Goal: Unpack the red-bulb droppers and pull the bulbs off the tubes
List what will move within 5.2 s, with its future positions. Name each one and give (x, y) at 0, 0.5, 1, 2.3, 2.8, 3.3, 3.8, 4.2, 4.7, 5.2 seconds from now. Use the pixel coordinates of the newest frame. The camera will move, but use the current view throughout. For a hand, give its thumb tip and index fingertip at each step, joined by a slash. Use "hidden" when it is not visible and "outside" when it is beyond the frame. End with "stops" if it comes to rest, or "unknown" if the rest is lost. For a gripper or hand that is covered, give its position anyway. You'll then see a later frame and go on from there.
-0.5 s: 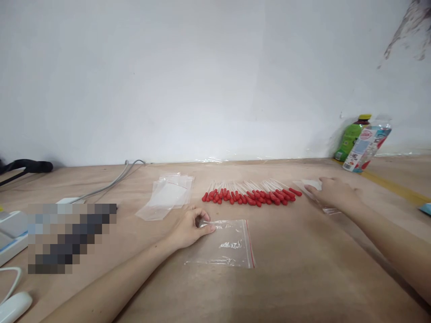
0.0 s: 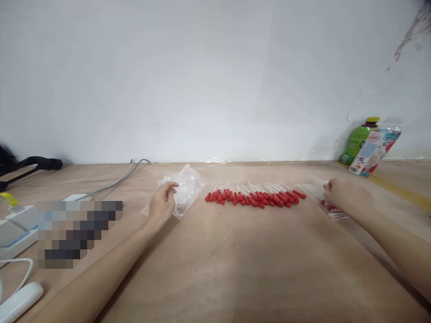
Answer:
clear zip bag: (183, 190) (177, 191) (175, 192) hidden hidden hidden hidden hidden hidden hidden
clear zip bag: (292, 209) (227, 232) (225, 239) (221, 244) (221, 238) (222, 232) (223, 232) stops
bunch of red-bulb droppers: hidden (238, 217) (228, 232) hidden (226, 228) (227, 226) (230, 225) (241, 222) (294, 179) (295, 187)
bunch of red-bulb droppers: hidden hidden (229, 245) (225, 245) (226, 243) (227, 240) (226, 238) stops
left hand: (173, 190)/(178, 187) (186, 193)/(187, 187) (227, 254)/(234, 223) (236, 238)/(235, 240) (223, 223)/(231, 219) (222, 245)/(223, 216) (222, 242)/(223, 218) (221, 241)/(223, 219) stops

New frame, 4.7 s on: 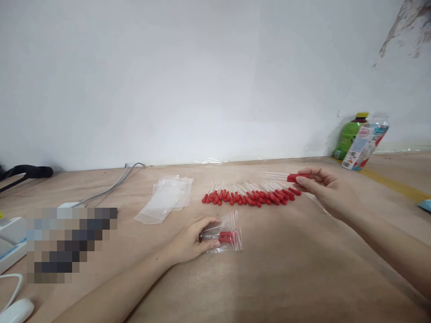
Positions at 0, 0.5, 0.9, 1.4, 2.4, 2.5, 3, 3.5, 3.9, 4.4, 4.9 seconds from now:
bunch of red-bulb droppers: (289, 178) (290, 185) (292, 190) (297, 191) (296, 196) stops
bunch of red-bulb droppers: (224, 237) (224, 238) (225, 237) (225, 237) (224, 237) (224, 238) (226, 236) (249, 195) (255, 189) (251, 192) (255, 195)
left hand: (219, 243)/(221, 222) (220, 243)/(222, 223) (220, 243)/(222, 224) (220, 243)/(222, 224) (220, 244)/(222, 224) (220, 243)/(222, 223) (220, 241)/(223, 223) (218, 241)/(219, 210) (221, 249)/(224, 219) stops
right hand: (297, 181)/(298, 176) (290, 189)/(291, 183) (292, 189)/(290, 188) (302, 183)/(297, 188) (277, 199)/(274, 199) (259, 218)/(255, 220) (232, 244)/(232, 239) (249, 193)/(247, 192) (260, 184)/(250, 178) (244, 203)/(238, 197) (246, 256)/(232, 245)

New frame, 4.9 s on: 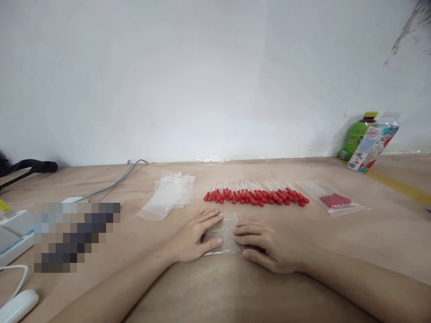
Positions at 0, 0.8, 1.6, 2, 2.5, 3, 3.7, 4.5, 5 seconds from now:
clear zip bag: (224, 235) (217, 233) (148, 205) (145, 209) stops
clear zip bag: (333, 198) (330, 197) (265, 223) (248, 245) (248, 239) (247, 244) stops
bunch of red-bulb droppers: hidden hidden (252, 225) (237, 247) (236, 231) (236, 232) (238, 234) (236, 232) (233, 229)
bunch of red-bulb droppers: hidden hidden (270, 229) (255, 251) (248, 246) (245, 251) (243, 245) (239, 246) (234, 243)
left hand: (221, 241)/(225, 216) (207, 216)/(203, 219) (153, 197)/(159, 195) (224, 244)/(229, 226) (216, 222)/(214, 215) (231, 239)/(226, 212) (234, 230)/(227, 210) (231, 224)/(228, 205) (220, 221)/(221, 209)
right hand: (247, 254)/(234, 244) (326, 194)/(339, 193) (261, 217)/(261, 194) (256, 222)/(255, 209) (254, 263)/(241, 241) (243, 237)/(248, 238) (231, 223)/(227, 229) (231, 221)/(224, 225) (234, 219)/(229, 226)

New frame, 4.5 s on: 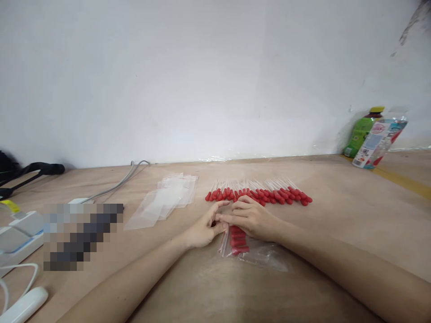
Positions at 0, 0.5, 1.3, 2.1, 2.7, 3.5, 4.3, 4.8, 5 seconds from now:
clear zip bag: (251, 245) (248, 244) (245, 234) stops
bunch of red-bulb droppers: (238, 232) (234, 229) (235, 222) (235, 224) (230, 226) (217, 215) (197, 188) (200, 193) (200, 193)
bunch of red-bulb droppers: (240, 246) (235, 243) (235, 237) (235, 237) (235, 242) (233, 238) stops
left hand: (232, 224)/(230, 205) (221, 221)/(223, 209) (226, 220)/(235, 218) (233, 231)/(232, 219) (231, 231)/(236, 227) (225, 222)/(223, 217) (203, 189)/(200, 189) (201, 206)/(203, 191) (200, 204)/(202, 192)
right hand: (232, 220)/(225, 225) (235, 219)/(230, 226) (261, 235)/(253, 225) stops

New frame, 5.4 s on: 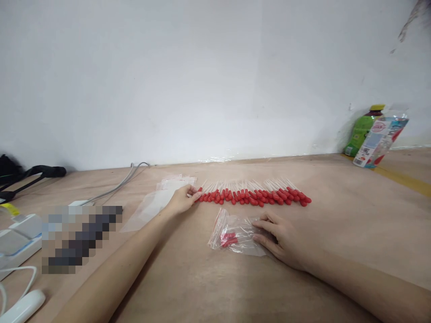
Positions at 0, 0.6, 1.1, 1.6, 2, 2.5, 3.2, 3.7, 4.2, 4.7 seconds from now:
bunch of red-bulb droppers: (230, 240) (230, 240) (230, 239) (230, 239) (231, 237) (232, 241) (229, 238) (227, 239) (228, 246) (182, 195)
left hand: (202, 193)/(198, 194) (198, 191)/(195, 196) (205, 191)/(203, 198) (216, 232)/(219, 232) (217, 230)/(219, 228) (229, 251)/(231, 238) (227, 245)/(231, 241) (220, 243)/(226, 242) (226, 255)/(239, 247) (183, 195)/(185, 192)

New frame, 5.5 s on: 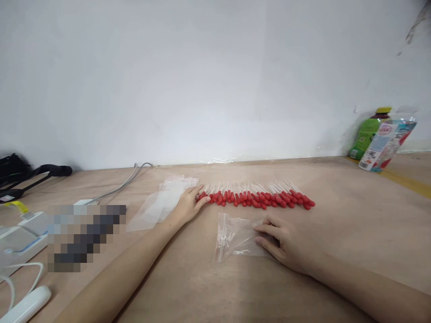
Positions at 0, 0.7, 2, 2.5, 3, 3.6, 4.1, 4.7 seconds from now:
clear zip bag: (243, 237) (243, 237) (240, 240) (240, 239) (202, 207) (170, 197) (173, 195) (169, 196)
left hand: (208, 198)/(205, 186) (204, 197)/(203, 193) (223, 242)/(232, 222) (221, 237)/(226, 218) (190, 196)/(192, 199) (174, 198)/(174, 188) (181, 196)/(182, 193) (198, 198)/(198, 195)
right hand: (261, 239)/(253, 231) (260, 239)/(253, 232) (258, 251)/(246, 227) (263, 246)/(248, 228) (268, 238)/(256, 231) (267, 238)/(262, 240) (266, 237)/(264, 243) (263, 239)/(253, 231)

